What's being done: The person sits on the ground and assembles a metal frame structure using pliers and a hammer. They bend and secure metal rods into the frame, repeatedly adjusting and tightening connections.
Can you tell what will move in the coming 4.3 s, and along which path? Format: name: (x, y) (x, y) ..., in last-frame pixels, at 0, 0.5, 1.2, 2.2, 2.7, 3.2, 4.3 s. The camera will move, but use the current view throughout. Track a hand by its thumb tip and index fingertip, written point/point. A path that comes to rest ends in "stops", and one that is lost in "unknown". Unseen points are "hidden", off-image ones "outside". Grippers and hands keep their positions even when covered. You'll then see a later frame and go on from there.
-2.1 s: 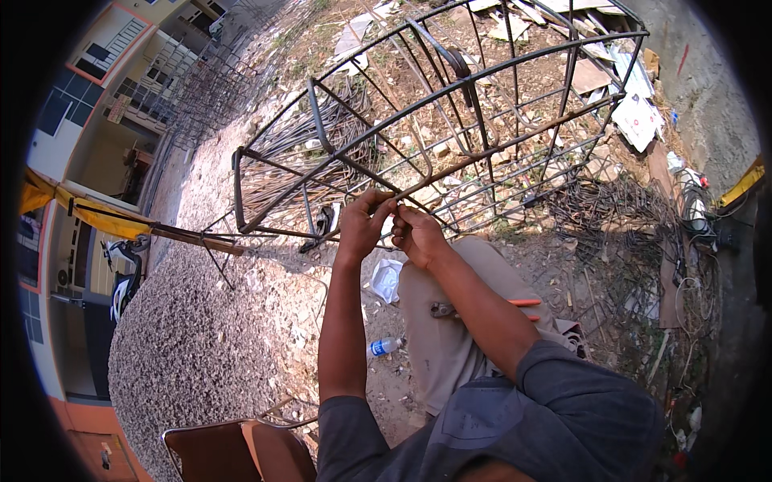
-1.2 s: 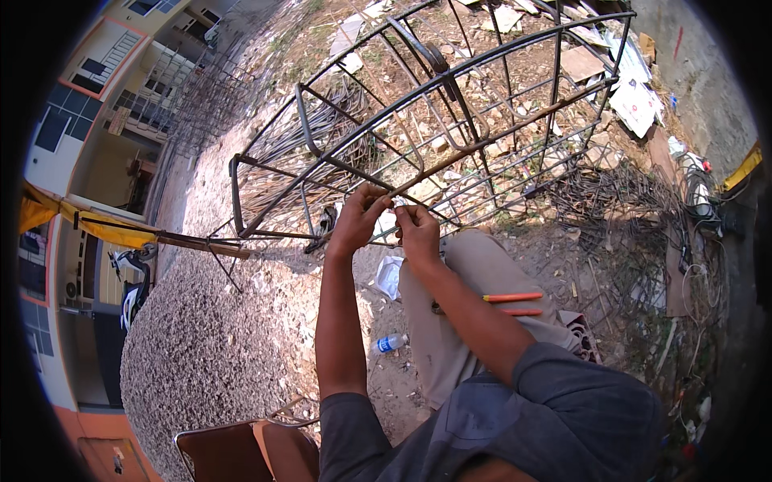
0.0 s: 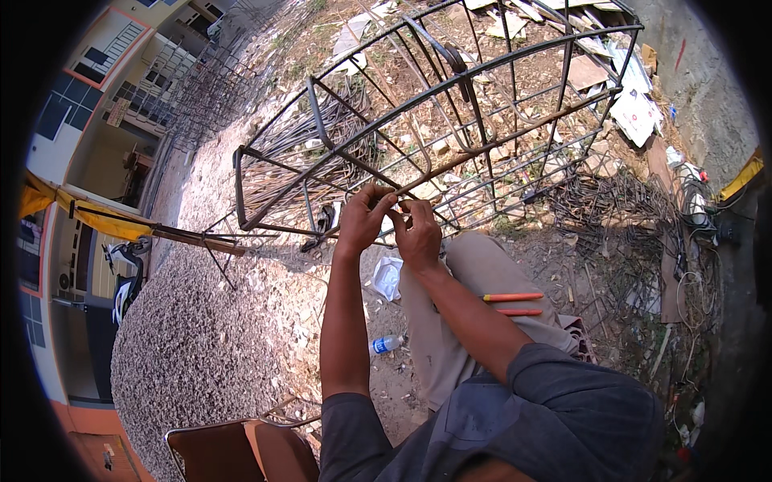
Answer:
orange-handled pliers: (492, 302) (492, 302) (492, 302) (480, 306) (447, 250) (422, 244) (424, 244)
right hand: (395, 210)/(405, 207) (397, 208)/(405, 204) (397, 205)/(400, 207) (494, 319)/(492, 292) (444, 265)/(448, 269) (420, 254)/(417, 262) (430, 257)/(420, 264)

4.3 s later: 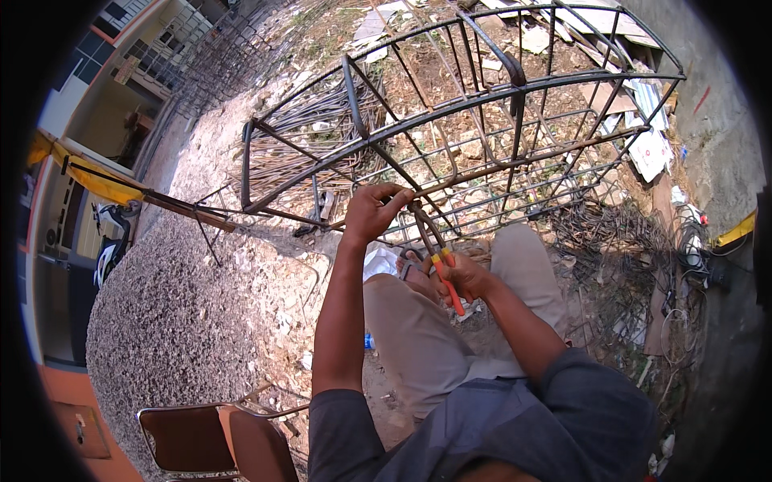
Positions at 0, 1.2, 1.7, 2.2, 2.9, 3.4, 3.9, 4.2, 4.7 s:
orange-handled pliers: (437, 251) (442, 251) (433, 244) (425, 254) (433, 247) (445, 269) (459, 268) stops
right hand: (441, 265)/(427, 270) (452, 287)/(431, 276) (433, 266)/(440, 257) (424, 282)/(414, 275) (442, 264)/(426, 272) (439, 286)/(435, 286) (456, 281)/(453, 283) stops

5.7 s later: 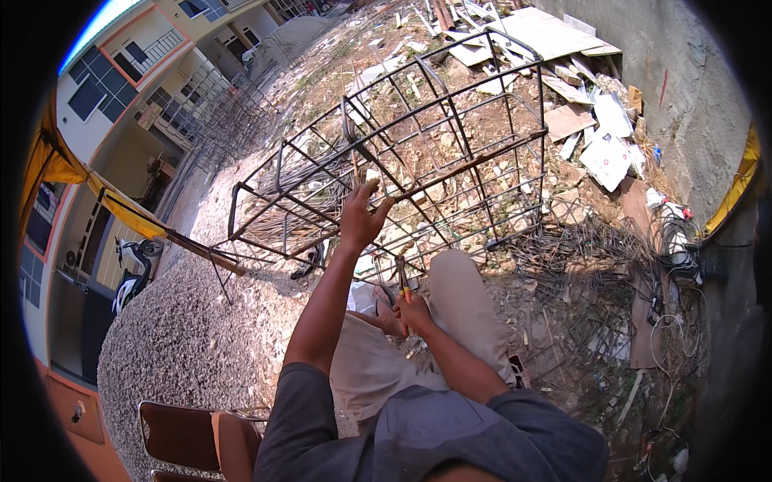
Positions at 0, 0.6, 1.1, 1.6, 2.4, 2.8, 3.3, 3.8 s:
rebar cage frame: (396, 157) (399, 161) (401, 168) (404, 162) (394, 154) (395, 158) (395, 166) (385, 170)
orange-handled pliers: (404, 289) (421, 302) (426, 310) (423, 313) (422, 313) (423, 316) (423, 307) (424, 317)
left hand: (390, 200)/(376, 184) (413, 192)/(406, 191) (421, 193)/(408, 190) (431, 191)/(412, 182) (419, 181)/(407, 169) (422, 175)/(409, 167) (427, 179)/(409, 162) (402, 209)/(394, 182)
right hand: (397, 295)/(396, 299) (408, 301)/(408, 306) (410, 308)/(410, 312) (406, 314)/(407, 319) (407, 313)/(411, 316) (406, 318)/(416, 318) (401, 305)/(411, 300) (300, 178)/(287, 148)

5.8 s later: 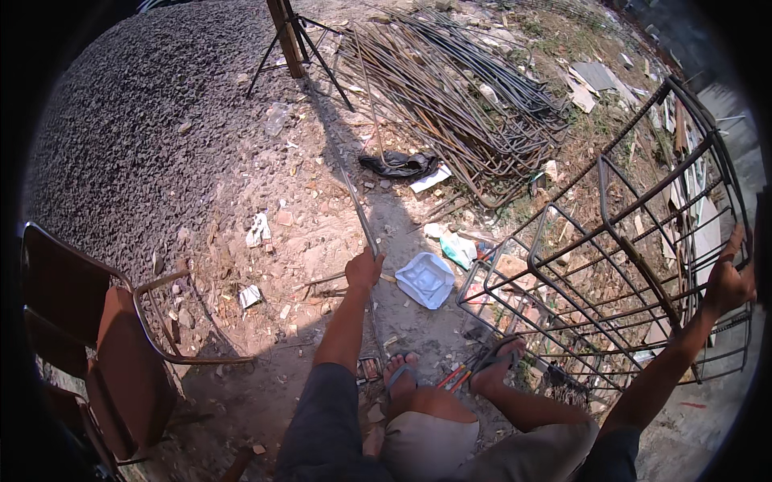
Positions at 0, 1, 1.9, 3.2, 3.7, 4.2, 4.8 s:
rebar cage frame: (627, 265) (643, 330) (638, 323) stops
L-shaped steel rod: (364, 229) (371, 427) (463, 437) (608, 463) (495, 447) (531, 471) (547, 460)
second bent steel rod: (368, 235) (381, 474) (470, 476) (291, 327) (314, 332) (339, 337) (339, 337)
left hand: (385, 254)/(369, 256) (404, 433)/(398, 439) (450, 441)/(484, 420) (311, 348)/(294, 328) (436, 336)/(453, 347) outside outside
right hand: (742, 229)/(751, 232) (644, 431)/(694, 416) (491, 478)/(494, 452) outside/(583, 481) outside outside outside

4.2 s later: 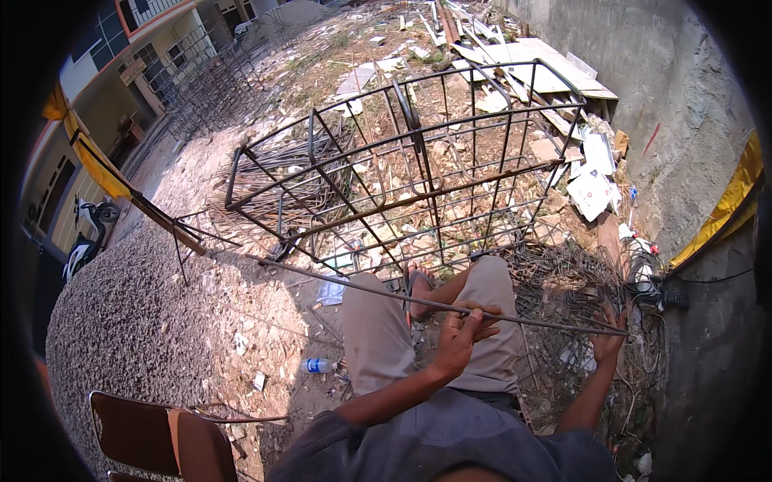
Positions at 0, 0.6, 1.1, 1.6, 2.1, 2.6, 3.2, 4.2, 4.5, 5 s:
L-shaped steel rod: (446, 308) (506, 301) (471, 279) (427, 252) (422, 221) (418, 192) (404, 158) stops
left hand: (474, 310)/(482, 309) (566, 359)/(572, 353) (470, 278)/(474, 259) (405, 171)/(411, 169) (398, 141)/(404, 139) (380, 120)/(385, 116) (381, 114)/(387, 113) (389, 109)/(398, 106) (388, 109)/(398, 112) (388, 109)/(393, 105)
right hand: (625, 311)/(603, 305) (626, 398)/(620, 391) (577, 400)/(572, 399) (516, 356)/(514, 348) (519, 295)/(513, 290) (526, 225)/(513, 225) (481, 160)/(471, 162) (479, 148)/(468, 149) (478, 146)/(467, 147) (476, 146)/(460, 149)

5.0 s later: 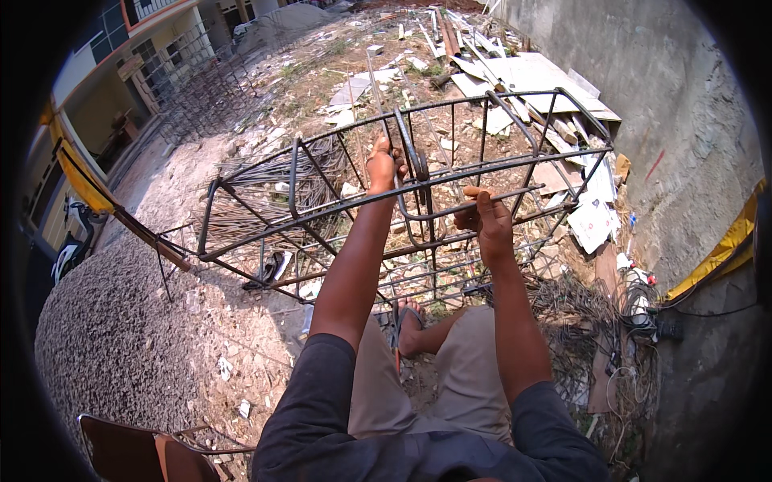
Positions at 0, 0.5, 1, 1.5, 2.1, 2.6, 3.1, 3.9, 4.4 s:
left hand: (382, 137)/(388, 132) (382, 136)/(390, 135) (382, 138)/(391, 141) (389, 139)/(394, 134) (386, 139)/(397, 141) (384, 139)/(394, 144) (395, 186)/(409, 185) stops
right hand: (484, 194)/(464, 194) (435, 213)/(424, 209) (428, 215)/(419, 213) (443, 211)/(434, 209) (443, 212)/(431, 211) (439, 211)/(428, 211) (433, 211)/(425, 209) stops

